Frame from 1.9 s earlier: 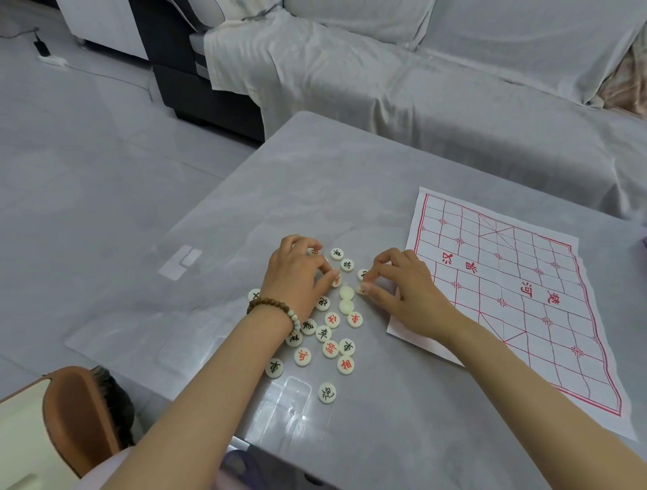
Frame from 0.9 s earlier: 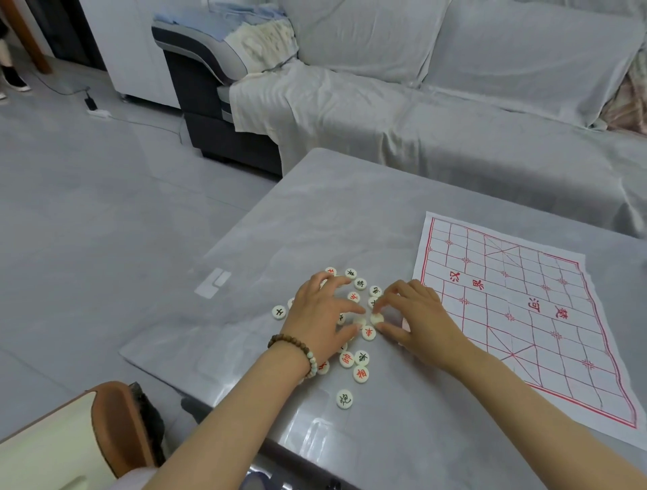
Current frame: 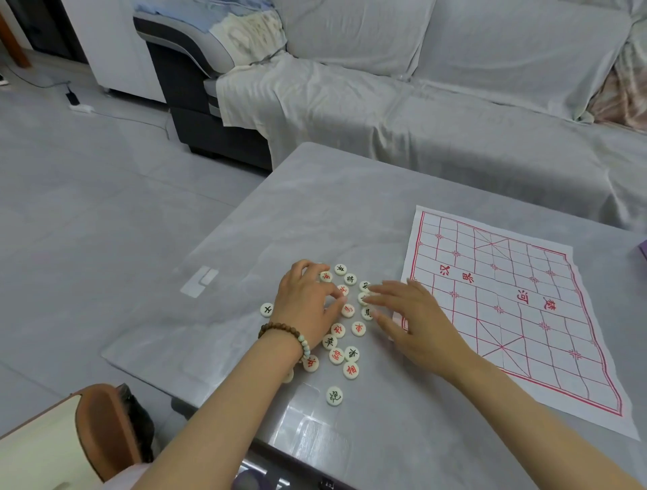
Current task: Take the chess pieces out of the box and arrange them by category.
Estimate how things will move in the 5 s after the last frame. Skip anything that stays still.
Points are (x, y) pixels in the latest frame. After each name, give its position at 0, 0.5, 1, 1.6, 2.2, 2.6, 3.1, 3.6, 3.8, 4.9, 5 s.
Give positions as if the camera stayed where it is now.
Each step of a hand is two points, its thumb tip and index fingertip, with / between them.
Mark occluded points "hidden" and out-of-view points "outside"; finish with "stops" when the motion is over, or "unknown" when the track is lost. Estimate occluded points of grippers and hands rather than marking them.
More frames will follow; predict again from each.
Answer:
black chess piece: (317, 302) (317, 302) (317, 302) (317, 302) (317, 302) (313, 301) (345, 253) (348, 257) (348, 257) hidden hidden
black chess piece: hidden hidden hidden hidden hidden (289, 276) (295, 263) (307, 259) (307, 259) hidden hidden
black chess piece: (365, 286) (365, 286) (363, 264) (365, 246) (367, 232) stops
black chess piece: (364, 298) (356, 229) stops
left hand: (347, 291)/(344, 289) (333, 302)/(338, 280) (306, 285)/(306, 265) (300, 300)/(314, 274) (296, 286)/(302, 269) (292, 284)/(299, 269) (301, 271)/(305, 257) (299, 261)/(302, 244) (289, 264)/(295, 252) (276, 277)/(278, 262) (277, 296)/(273, 274)
right hand: (371, 308)/(359, 296) (386, 318)/(364, 283) (334, 290)/(334, 264) (335, 240)/(335, 220) (317, 311)/(314, 290) (312, 304)/(310, 292) (346, 257)/(346, 249) (326, 314)/(326, 301) (326, 304)/(327, 294) (335, 245)/(331, 234) (330, 254)/(323, 242)

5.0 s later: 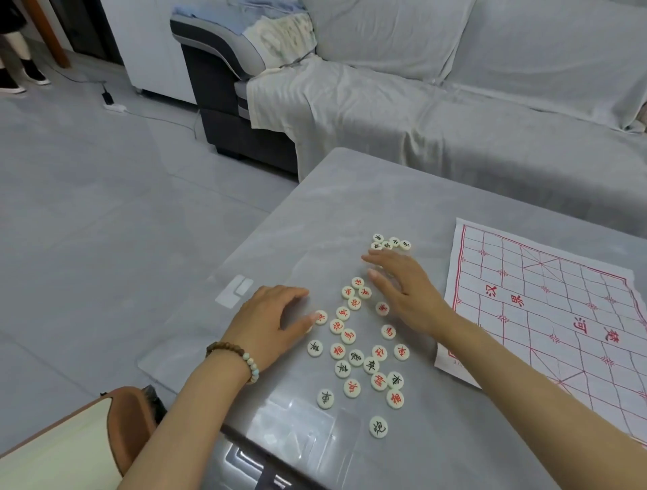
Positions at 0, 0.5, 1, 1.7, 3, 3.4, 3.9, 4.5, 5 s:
black chess piece: (378, 426) (378, 426) (378, 426) (378, 426) (378, 426) (378, 426) (373, 429) (391, 333) (380, 260)
black chess piece: (326, 398) (326, 398) (326, 398) (326, 398) (326, 398) (318, 393) (315, 386) (313, 328) (326, 284)
black chess piece: (343, 369) (343, 369) (343, 369) (343, 369) (337, 371) (331, 379) (331, 378) (326, 326) (363, 256)
black chess piece: (371, 365) (371, 365) (371, 365) (371, 365) (382, 396) (394, 437) (392, 435) (405, 333) (398, 293)
black chess piece: (356, 357) (356, 357) (351, 361) (408, 280) hidden hidden hidden hidden hidden
black chess piece: (314, 348) (322, 357) (316, 348) (350, 262) hidden hidden hidden hidden hidden
black chess piece: (306, 330) (308, 354) (301, 351) (340, 260) (364, 257) stops
left hand: (316, 312)/(310, 287) (329, 365)/(332, 345) (323, 354)/(323, 337) (354, 264)/(352, 256) (347, 408)/(351, 357) (341, 398)/(347, 366) (342, 386)/(350, 346) (330, 338)/(331, 320) (366, 258)/(363, 250)
right hand: (372, 269)/(362, 256) (356, 365)/(349, 343) (345, 362)/(343, 343) (404, 280)/(411, 276) (376, 403)/(375, 381) (376, 446)/(372, 414) (372, 438)/(367, 420) (394, 338)/(393, 323) (379, 260)/(383, 256)

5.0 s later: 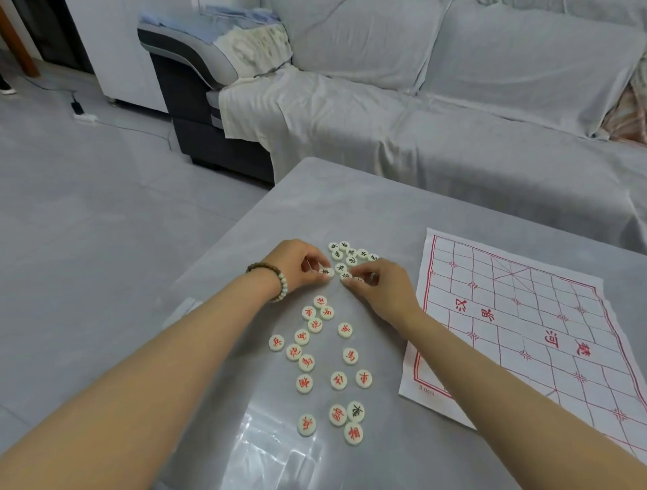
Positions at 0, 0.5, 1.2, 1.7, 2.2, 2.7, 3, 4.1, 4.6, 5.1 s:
black chess piece: (283, 305) (298, 270) (296, 275) (296, 275) (296, 275) (296, 275) (296, 275) hidden hidden hidden
black chess piece: (328, 272) (310, 270) (308, 271) (308, 271) (308, 271) (308, 271) (308, 271) hidden hidden hidden
black chess piece: (361, 312) (359, 280) (359, 280) (359, 280) (359, 280) (359, 280) hidden hidden hidden hidden
black chess piece: (356, 411) (356, 411) (358, 417) (368, 291) (365, 291) (365, 291) hidden hidden hidden hidden
left hand: (331, 275)/(328, 265) (313, 271)/(311, 262) (316, 356)/(302, 311) (329, 357)/(306, 291) (279, 322)/(283, 296) (331, 434)/(281, 309) (341, 393)/(300, 298) (332, 282)/(325, 257) (326, 261)/(325, 243) (303, 394)/(291, 336)
right hand: (344, 276)/(349, 271) (364, 304)/(363, 289) (360, 422)/(343, 399) (366, 289)/(370, 284) (295, 397)/(345, 314) (313, 300)/(297, 304) (357, 314)/(349, 286) (338, 257)/(360, 240) (359, 253)/(355, 243) (332, 398)/(335, 345)

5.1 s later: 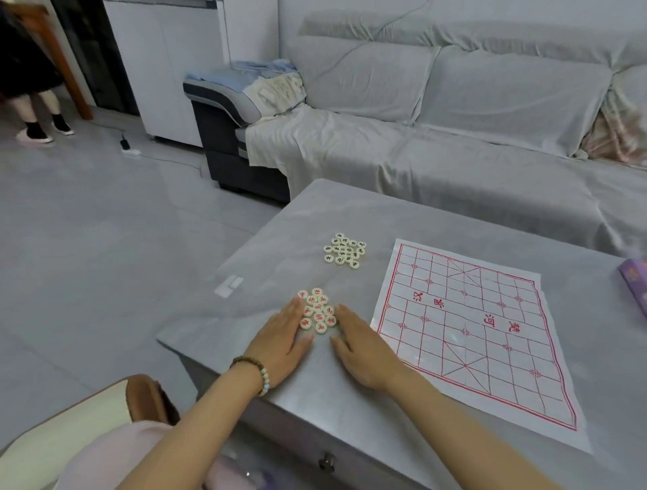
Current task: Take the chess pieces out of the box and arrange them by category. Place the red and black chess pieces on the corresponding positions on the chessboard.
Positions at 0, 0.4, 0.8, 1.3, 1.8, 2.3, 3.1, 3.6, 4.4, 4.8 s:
left hand: (312, 330)/(304, 295) (303, 360)/(306, 326) (304, 350)/(304, 334) (367, 328)/(367, 316) (448, 334)/(445, 320) (315, 314)/(311, 288) (302, 357)/(304, 319) (300, 343)/(302, 333) (444, 359)/(439, 340) (334, 320)/(343, 291)
right hand: (331, 332)/(334, 302) (330, 366)/(325, 333) (323, 352)/(317, 338) (402, 328)/(399, 319) (466, 345)/(464, 335) (347, 367)/(343, 340) (328, 353)/(323, 338) (330, 353)/(326, 340) (466, 361)/(465, 345) (387, 332)/(380, 319)

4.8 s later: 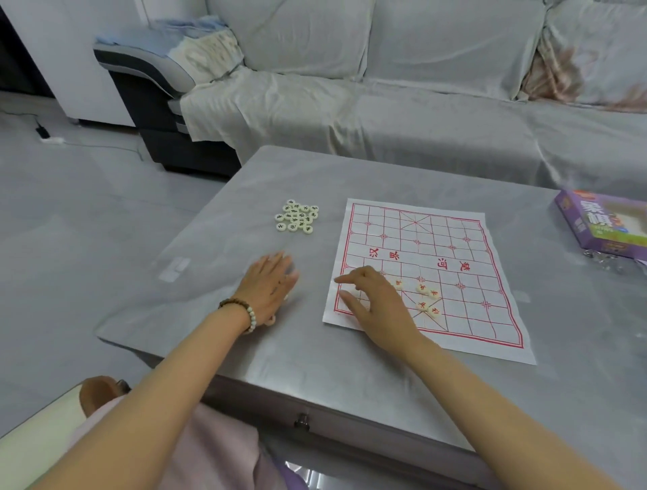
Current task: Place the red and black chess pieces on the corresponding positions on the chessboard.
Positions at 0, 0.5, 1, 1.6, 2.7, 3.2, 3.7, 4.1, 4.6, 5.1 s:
left hand: (291, 287)/(296, 257) (250, 298)/(251, 273) (253, 322)/(248, 309) (322, 297)/(322, 286) (277, 286)/(283, 276) (226, 314)/(235, 286) (251, 319)/(251, 309) (346, 285)/(346, 272) (407, 267)/(405, 260) (379, 257)/(376, 242)
right hand: (341, 289)/(334, 279) (277, 297)/(274, 272) (282, 307)/(283, 298) (354, 291)/(351, 281) (341, 294)/(335, 283) (246, 319)/(247, 295) (266, 325)/(264, 316) (393, 288)/(388, 276) (446, 280)/(442, 271) (474, 268)/(460, 253)

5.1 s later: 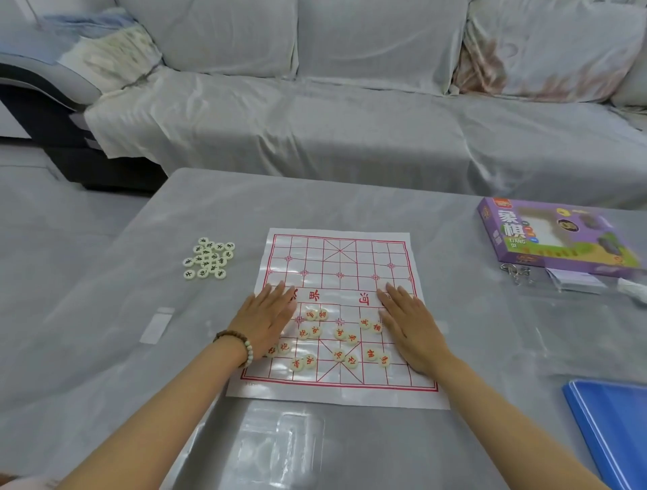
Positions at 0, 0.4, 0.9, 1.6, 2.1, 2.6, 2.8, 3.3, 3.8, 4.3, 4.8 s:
left hand: (293, 305)/(294, 282) (288, 312)/(292, 279) (192, 277)/(189, 253) (192, 305)/(195, 286) (202, 307)/(203, 299) (322, 255)/(321, 248) (337, 259)/(335, 250) (220, 247)/(213, 231) (207, 253)/(208, 236) (173, 314)/(183, 281) (164, 336)/(168, 317)
right hand: (386, 312)/(380, 286) (385, 322)/(385, 288) (230, 280)/(233, 254) (215, 293)/(216, 272) (217, 298)/(214, 289) (345, 260)/(343, 250) (352, 265)/(351, 256) (277, 256)/(275, 240) (216, 254)/(223, 239) (218, 303)/(217, 282) (204, 328)/(209, 314)

